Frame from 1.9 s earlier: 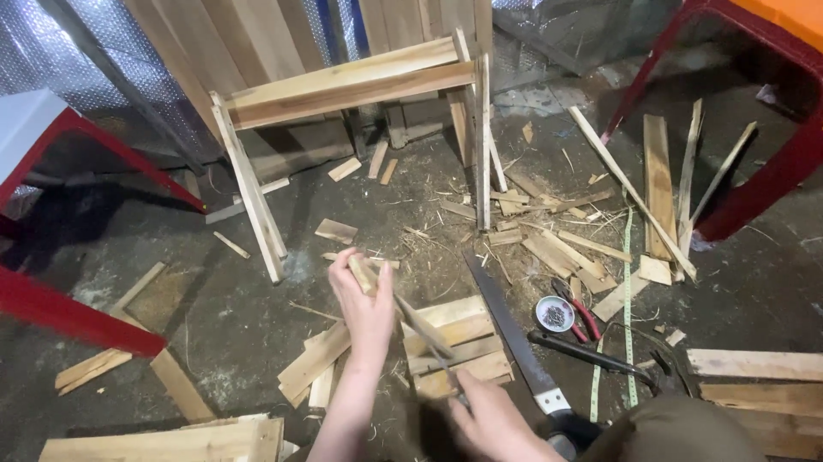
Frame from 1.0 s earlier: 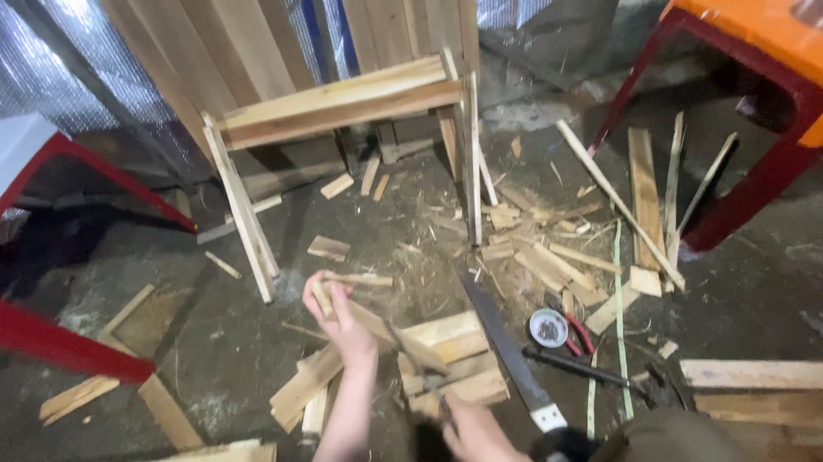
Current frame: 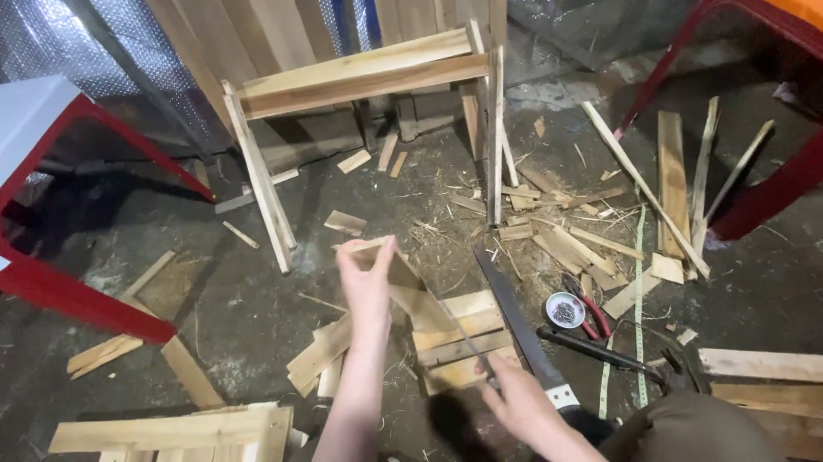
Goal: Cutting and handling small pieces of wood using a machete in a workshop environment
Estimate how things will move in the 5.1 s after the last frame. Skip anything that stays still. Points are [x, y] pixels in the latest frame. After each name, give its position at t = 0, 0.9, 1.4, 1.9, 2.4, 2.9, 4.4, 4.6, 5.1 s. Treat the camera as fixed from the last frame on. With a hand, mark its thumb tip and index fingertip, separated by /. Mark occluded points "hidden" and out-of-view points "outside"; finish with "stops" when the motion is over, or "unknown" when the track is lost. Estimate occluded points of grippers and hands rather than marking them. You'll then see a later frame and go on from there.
short wooden plank: [406, 287] [381, 285] [385, 287] [379, 287] [372, 285] [360, 288] [466, 305] [422, 303] [423, 294]
hooked machete: [481, 361] [462, 349] [455, 347] [458, 349] [455, 346] [447, 352] [466, 370] [466, 370] [497, 329]
left hand: [391, 239]/[367, 241] [345, 242]/[331, 261] [343, 242]/[331, 260] [333, 243]/[321, 258] [322, 242]/[313, 255] [345, 251]/[305, 280] [481, 317]/[484, 294] [441, 271]/[441, 247] [429, 266]/[426, 239]
right hand: [483, 386]/[478, 378] [470, 375]/[463, 365] [460, 380]/[452, 363] [465, 375]/[455, 350] [462, 372]/[453, 352] [461, 384]/[453, 370] [449, 328]/[446, 304] [461, 385]/[479, 327] [492, 346]/[500, 360]

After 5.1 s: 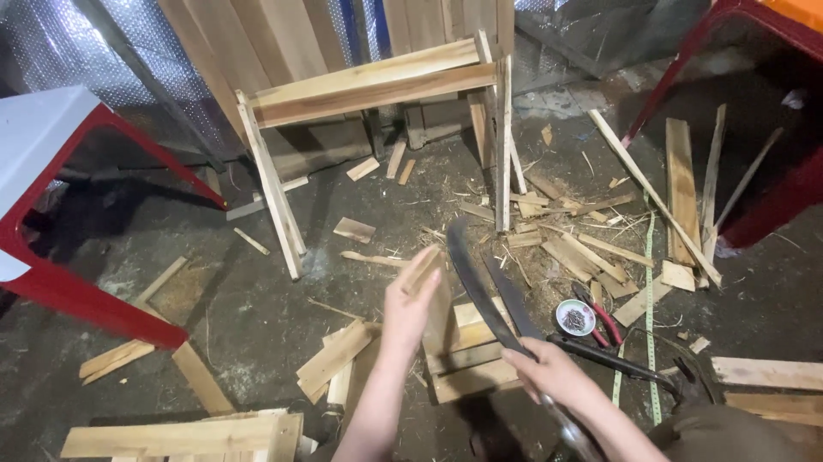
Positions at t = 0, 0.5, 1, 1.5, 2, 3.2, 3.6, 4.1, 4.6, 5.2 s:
short wooden plank: [435, 302] [453, 284] [452, 302] [453, 305] [473, 290] [464, 288] [447, 301] [438, 308] [432, 309] [418, 299]
hooked machete: [508, 336] [469, 369] [506, 336] [511, 331] [482, 354] [477, 360] [572, 304] [504, 335] [486, 362] [498, 331]
left hand: [440, 274]/[437, 247] [465, 285]/[463, 261] [466, 298]/[471, 306] [462, 302]/[477, 284] [472, 287]/[475, 272] [470, 298]/[466, 275] [462, 305]/[470, 278] [424, 285]/[424, 279] [408, 287]/[405, 287] [394, 278]/[393, 256]
right hand: [502, 353]/[510, 368] [482, 417]/[494, 429] [514, 375]/[534, 393] [518, 384]/[509, 386] [497, 408]/[513, 420] [492, 409]/[513, 418] [570, 327]/[584, 348] [506, 363]/[505, 383] [486, 376]/[486, 388] [493, 364]/[490, 327]

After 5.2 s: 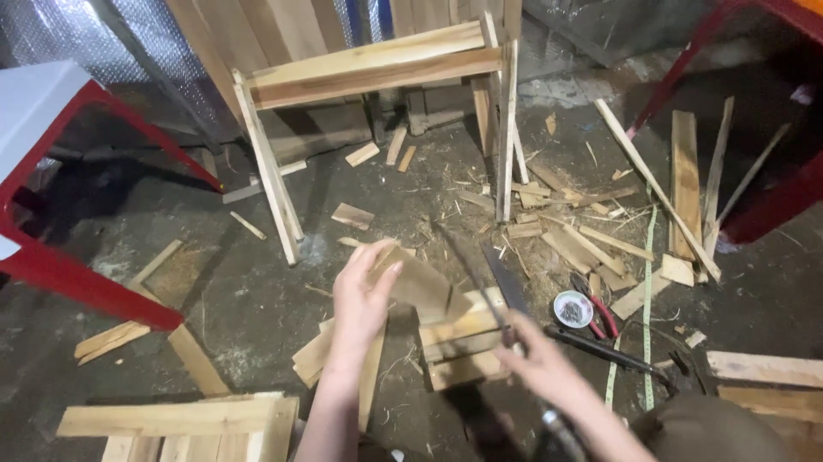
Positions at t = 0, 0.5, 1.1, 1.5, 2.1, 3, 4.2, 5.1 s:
hooked machete: [499, 318] [474, 353] [470, 345] [451, 355] [455, 355] [476, 353] [465, 369] [510, 360]
left hand: [396, 262]/[395, 240] [391, 268]/[388, 257] [377, 264]/[371, 260] [371, 271]/[372, 263] [376, 268]/[373, 264] [373, 271]/[370, 267] [387, 282]/[379, 276] [381, 263]/[378, 234]
right hand: [493, 351]/[490, 314] [499, 415]/[492, 368] [487, 398]/[483, 360] [477, 422]/[466, 373] [480, 422]/[469, 372] [500, 412]/[492, 369] [496, 441]/[482, 376] [546, 415]/[533, 377]

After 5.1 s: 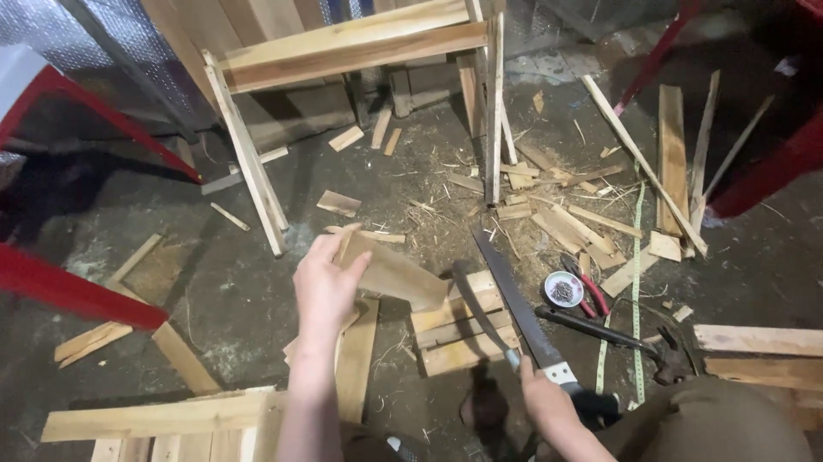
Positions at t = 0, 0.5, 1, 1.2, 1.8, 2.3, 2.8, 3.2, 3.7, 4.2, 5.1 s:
short wooden plank: [396, 272] [392, 269] [373, 270] [372, 268] [376, 268] [382, 267] [382, 268] [370, 268] [325, 277] [339, 296] [367, 269]
hooked machete: [502, 344] [500, 348] [452, 342] [457, 343] [452, 335] [459, 334] [476, 343] [470, 341] [474, 354] [468, 353] [461, 346]
left hand: [365, 254]/[360, 223] [381, 245]/[367, 217] [356, 246]/[340, 227] [345, 245]/[340, 226] [333, 249]/[341, 222] [338, 245]/[348, 218] [336, 239]/[339, 212] [319, 230]/[315, 217] [201, 248]/[217, 233] [201, 243]/[228, 234] [295, 223]/[315, 248]
right hand: [539, 397]/[525, 360] [517, 390]/[520, 363] [461, 380]/[450, 353] [470, 384]/[462, 370] [460, 377]/[452, 345] [469, 376]/[460, 348] [489, 381]/[484, 365] [481, 381]/[473, 366] [474, 326]/[491, 302] [486, 306]/[481, 308] [463, 372]/[472, 379]

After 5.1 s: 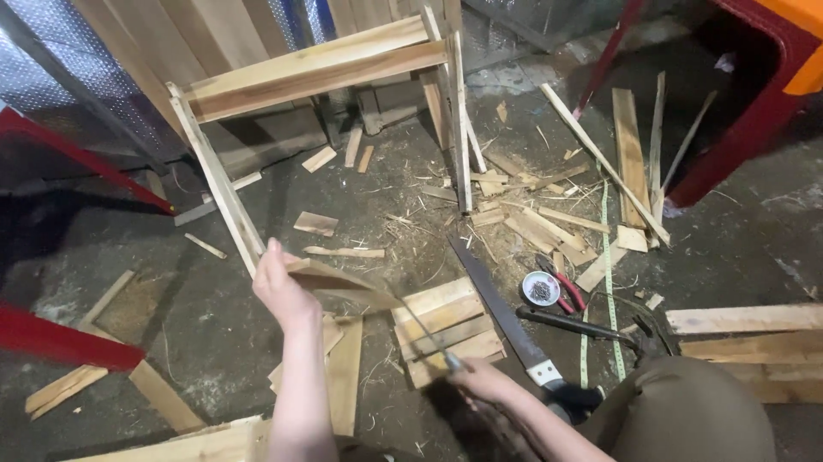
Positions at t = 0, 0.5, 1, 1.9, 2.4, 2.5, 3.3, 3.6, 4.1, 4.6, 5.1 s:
short wooden plank: [345, 284] [383, 295] [400, 303] [412, 288] [414, 286] [417, 287] [421, 285] [414, 285] [431, 262] [404, 289] [425, 288]
hooked machete: [444, 352] [662, 183] [587, 302] [584, 270] [583, 300] [586, 306] [604, 290] stops
brown sandpaper piece: hidden hidden hidden hidden hidden [594, 340] [609, 323] [613, 315] [459, 218] [457, 318] [467, 272]
left hand: [270, 244]/[291, 267] [332, 243]/[345, 270] [366, 258]/[367, 283] [377, 247]/[378, 266] [376, 244]/[377, 262] [381, 244]/[384, 264] [381, 243]/[382, 262] [334, 248]/[364, 264] [412, 250]/[400, 264] [383, 294]/[384, 272] [412, 290]/[407, 275]
right hand: [450, 377]/[459, 383] [638, 220]/[631, 209] [584, 326]/[592, 319] [476, 423]/[460, 411] [575, 352]/[593, 336] [586, 352]/[605, 339] [596, 319]/[602, 328] [613, 283]/[612, 299] [454, 223]/[455, 204] [443, 279]/[432, 273] [460, 270]/[461, 249]

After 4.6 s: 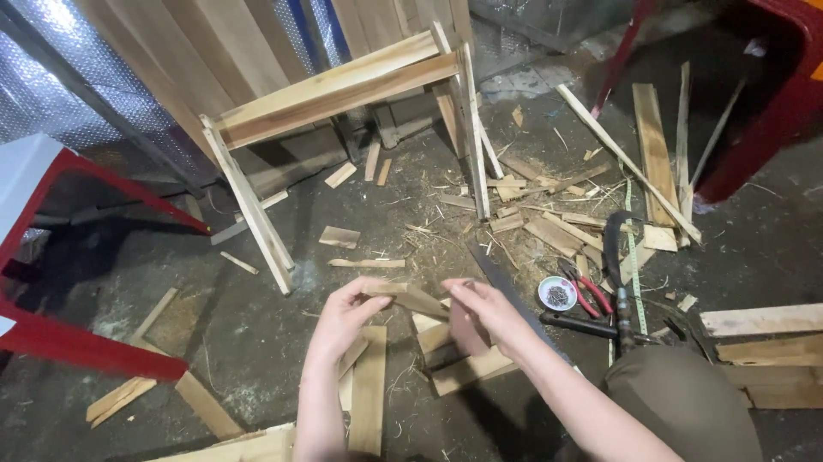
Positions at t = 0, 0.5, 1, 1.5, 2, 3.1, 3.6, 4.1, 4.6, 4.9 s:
short wooden plank: [411, 299] [432, 298] [411, 300] [408, 304] [416, 305] [400, 303] [392, 302] [402, 307] [406, 291] [407, 276]
brown sandpaper piece: [465, 326] [474, 280] [455, 320] [451, 317] [458, 328] [436, 324] [427, 323] [447, 333] [450, 325] [457, 294]
left hand: [391, 305]/[392, 284] [419, 299]/[415, 285] [399, 281]/[391, 287] [403, 285]/[392, 271] [407, 279]/[387, 272] [389, 297]/[375, 254] [369, 287]/[362, 243] [375, 290]/[389, 256] [351, 257]/[345, 266] [376, 263]/[368, 251]
right hand: [449, 288]/[440, 282] [467, 279]/[468, 258] [457, 331]/[453, 306] [455, 328]/[449, 304] [464, 337]/[458, 320] [441, 341]/[433, 315] [438, 332]/[424, 308] [456, 341]/[448, 321] [462, 337]/[450, 309] [467, 290]/[468, 269]

